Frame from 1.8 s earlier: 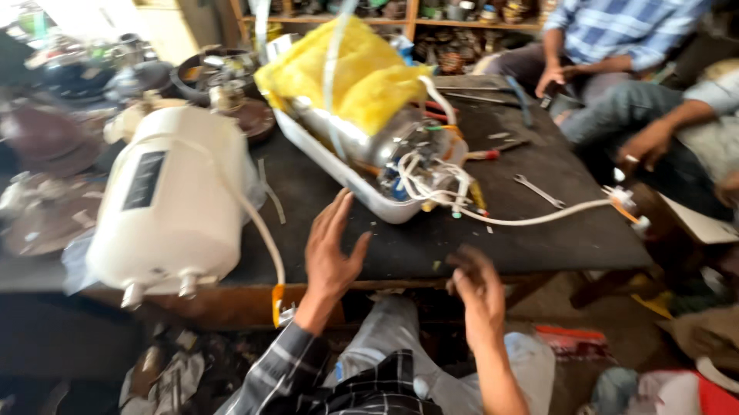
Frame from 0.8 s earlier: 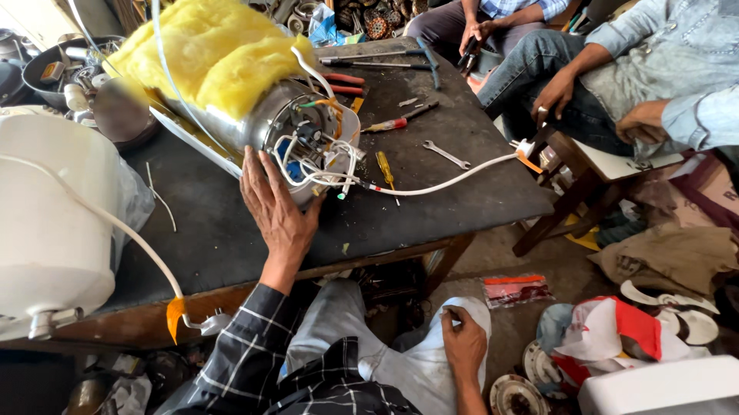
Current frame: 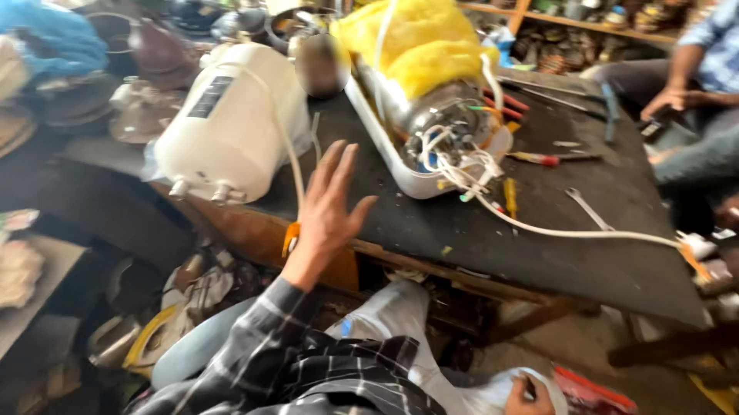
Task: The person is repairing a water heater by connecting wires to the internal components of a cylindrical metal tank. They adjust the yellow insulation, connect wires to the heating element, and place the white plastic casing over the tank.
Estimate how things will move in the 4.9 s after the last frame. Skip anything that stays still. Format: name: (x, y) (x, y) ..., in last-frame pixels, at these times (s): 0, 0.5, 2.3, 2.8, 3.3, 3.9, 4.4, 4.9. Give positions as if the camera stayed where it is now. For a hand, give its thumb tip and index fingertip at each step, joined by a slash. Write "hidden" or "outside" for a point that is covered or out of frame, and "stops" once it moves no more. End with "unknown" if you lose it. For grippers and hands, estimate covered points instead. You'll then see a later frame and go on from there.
left hand: (373, 202)/(351, 147) (396, 198)/(381, 147) (413, 294)/(402, 244) unknown
right hand: (521, 366)/(526, 368) (515, 365)/(520, 363) outside outside outside outside outside outside

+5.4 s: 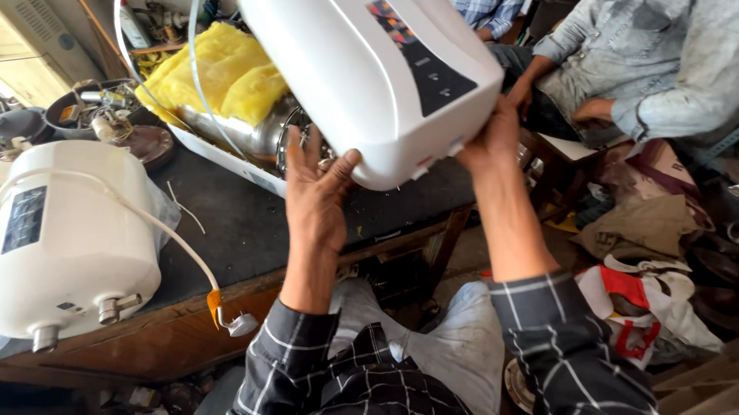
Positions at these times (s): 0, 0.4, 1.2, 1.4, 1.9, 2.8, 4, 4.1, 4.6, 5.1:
white plastic heater cover: (375, 75) (302, 74) (232, 88) (227, 88) (211, 95) (208, 99) (256, 73) (258, 73) (270, 69) (405, 99)
left hand: (350, 156)/(291, 130) (291, 151)/(236, 130) (244, 163)/(191, 153) (240, 163)/(186, 153) (208, 171)/(159, 160) (201, 176)/(160, 165) (217, 168)/(195, 141) (218, 165)/(195, 139) (234, 169)/(221, 139) (346, 205)/(348, 154)
right hand: (485, 90)/(462, 77) (405, 82)/(382, 73) (340, 89)/(327, 91) (335, 89)/(324, 94) (318, 96)/(307, 105) (315, 99)/(305, 109) (355, 71)/(338, 66) (361, 70)/(345, 66) (373, 73)/(353, 71) (476, 120)/(456, 112)

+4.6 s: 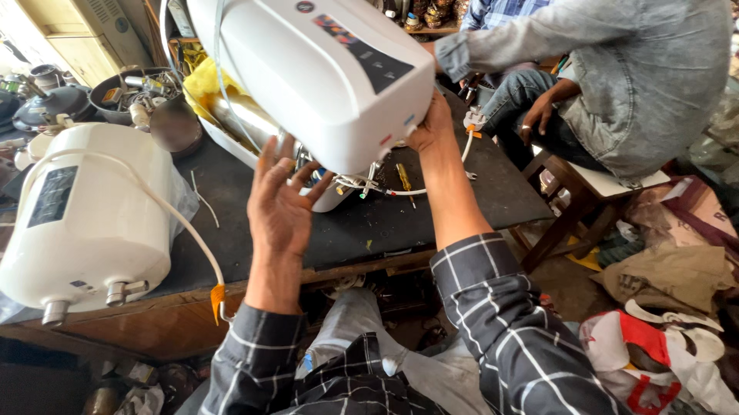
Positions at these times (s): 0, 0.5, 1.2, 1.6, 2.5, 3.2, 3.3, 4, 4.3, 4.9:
white plastic heater cover: (321, 71) (452, 116) (706, 384) outside outside hidden hidden hidden hidden hidden
steel tank with yellow insulation: (234, 106) (234, 106) (234, 106) (234, 106) (234, 106) (234, 106) (234, 106) (323, 190) (324, 190) (331, 194)
white plastic heater base shell: (240, 154) (240, 154) (240, 154) (240, 154) (293, 253) (313, 261) (314, 261) (310, 257) (310, 253) (317, 254)
white wires with indicator lights: (364, 182) (364, 182) (364, 182) (364, 182) (364, 182) (364, 182) (364, 182) (417, 269) (420, 263) (434, 246)
left hand: (283, 170)/(271, 137) (392, 217)/(395, 164) (358, 277)/(348, 241) (353, 279)/(329, 236) (374, 295)/(328, 267) (372, 295)/(330, 260) (374, 294)/(330, 260) (406, 287)/(329, 243) (408, 286)/(343, 241) (412, 289)/(350, 255)
right hand: (422, 83)/(402, 79) (526, 140)/(506, 130) (729, 378)/(707, 360) outside outside (413, 307)/(450, 242) (410, 303)/(449, 240) (426, 275)/(433, 254) (432, 266)/(434, 245) (439, 267)/(450, 221)

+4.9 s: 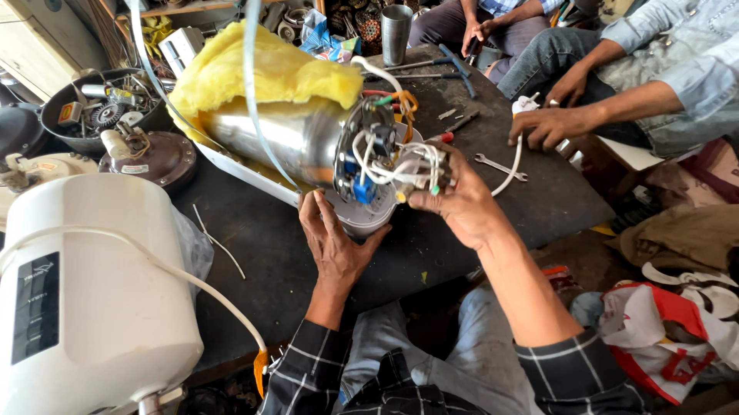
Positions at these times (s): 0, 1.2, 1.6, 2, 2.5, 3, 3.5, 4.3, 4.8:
steel tank with yellow insulation: (279, 115) (285, 109) (305, 102) (305, 100) (297, 102) (296, 103) (296, 103) (284, 87) (279, 79)
white plastic heater base shell: (275, 190) (287, 185) (298, 180) (299, 180) (295, 178) (337, 185) stops
white wires with indicator lights: (404, 164) (422, 117) (439, 122) (432, 118) (430, 121) (447, 115) (455, 107) (439, 64) (439, 64)
white power cord with plug: (508, 181) (508, 181) (508, 181) (508, 181) (508, 181) (508, 181) (508, 181) (555, 201) (535, 195)
left hand: (388, 227)/(317, 195) (399, 218)/(344, 184) (407, 219)/(359, 183) (405, 219)/(358, 183) (400, 201)/(335, 151) (420, 160)/(409, 66) (418, 145)/(467, 44) (401, 101)/outside (405, 105)/outside
right hand: (414, 199)/(422, 151) (438, 140)/(436, 133) (467, 126)/(453, 120) (467, 113)/(441, 126) (464, 120)/(432, 134) (468, 106)/(445, 115) (494, 84)/(454, 99) (419, 121)/(425, 115) (396, 116)/(399, 113)

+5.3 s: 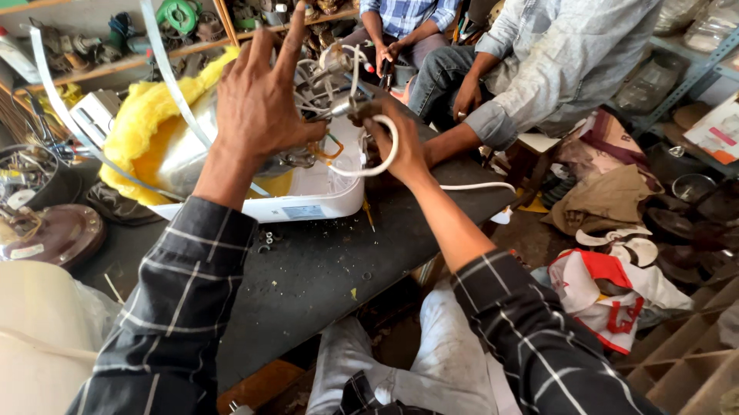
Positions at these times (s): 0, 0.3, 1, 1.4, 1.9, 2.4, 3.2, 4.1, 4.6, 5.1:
steel tank with yellow insulation: (191, 133) (189, 137) (186, 141) (187, 138) (206, 147) (203, 150) (204, 138) (209, 141) (201, 141) (200, 141)
white wires with indicator lights: (337, 81) (337, 81) (337, 81) (337, 81) (337, 81) (337, 81) (370, 128) (374, 108) (377, 117) (361, 88)
white power cord with plug: (473, 187) (457, 188) (435, 192) (429, 186) (423, 189) (404, 181) stops
left hand: (314, 126)/(295, 4) (322, 127)/(307, 12) (326, 129)/(320, 22) (334, 136)/(340, 36) (351, 166)/(370, 86) (350, 180)/(368, 106) (349, 166)/(369, 100) (350, 160)/(349, 74) (341, 144)/(344, 61) (338, 151)/(340, 60)
right hand: (370, 124)/(367, 115) (363, 141)/(360, 126) (369, 204)/(358, 176) (335, 221)/(344, 203) (341, 223)/(349, 198) (377, 202)/(373, 187) (382, 133)/(383, 108) (380, 103)/(378, 75) (394, 88)/(392, 83) (363, 39)/(360, 35)

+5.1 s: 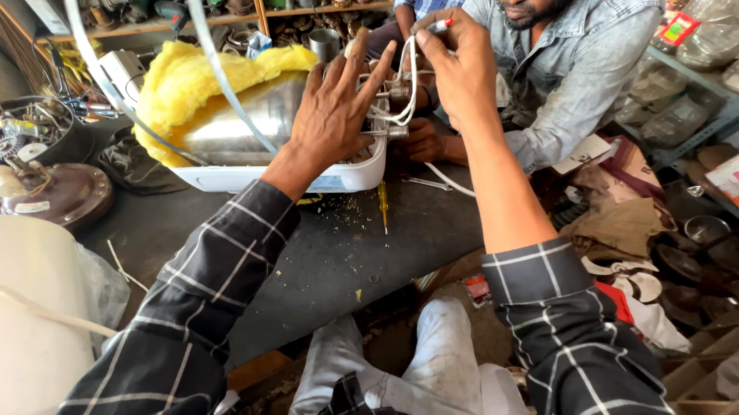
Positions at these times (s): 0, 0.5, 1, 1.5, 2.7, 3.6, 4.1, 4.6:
steel tank with yellow insulation: (237, 108) (235, 109) (236, 108) (243, 110) (259, 123) (265, 110) (276, 110) (282, 133)
white wires with indicator lights: (410, 78) (407, 79) (404, 80) (406, 83) (393, 172) stops
left hand: (369, 139)/(392, 47) (367, 129)/(391, 46) (368, 130)/(393, 45) (378, 151)/(401, 68) (375, 131)/(380, 72) (353, 142)/(377, 82) (362, 125)/(380, 82) (337, 230)/(301, 160)
right hand: (419, 29)/(417, 24) (421, 35)/(422, 32) (422, 37)/(421, 29) (422, 41)/(416, 33) (386, 199)/(392, 186) (370, 207)/(377, 196) (361, 210)/(368, 191) (418, 230)/(431, 195)

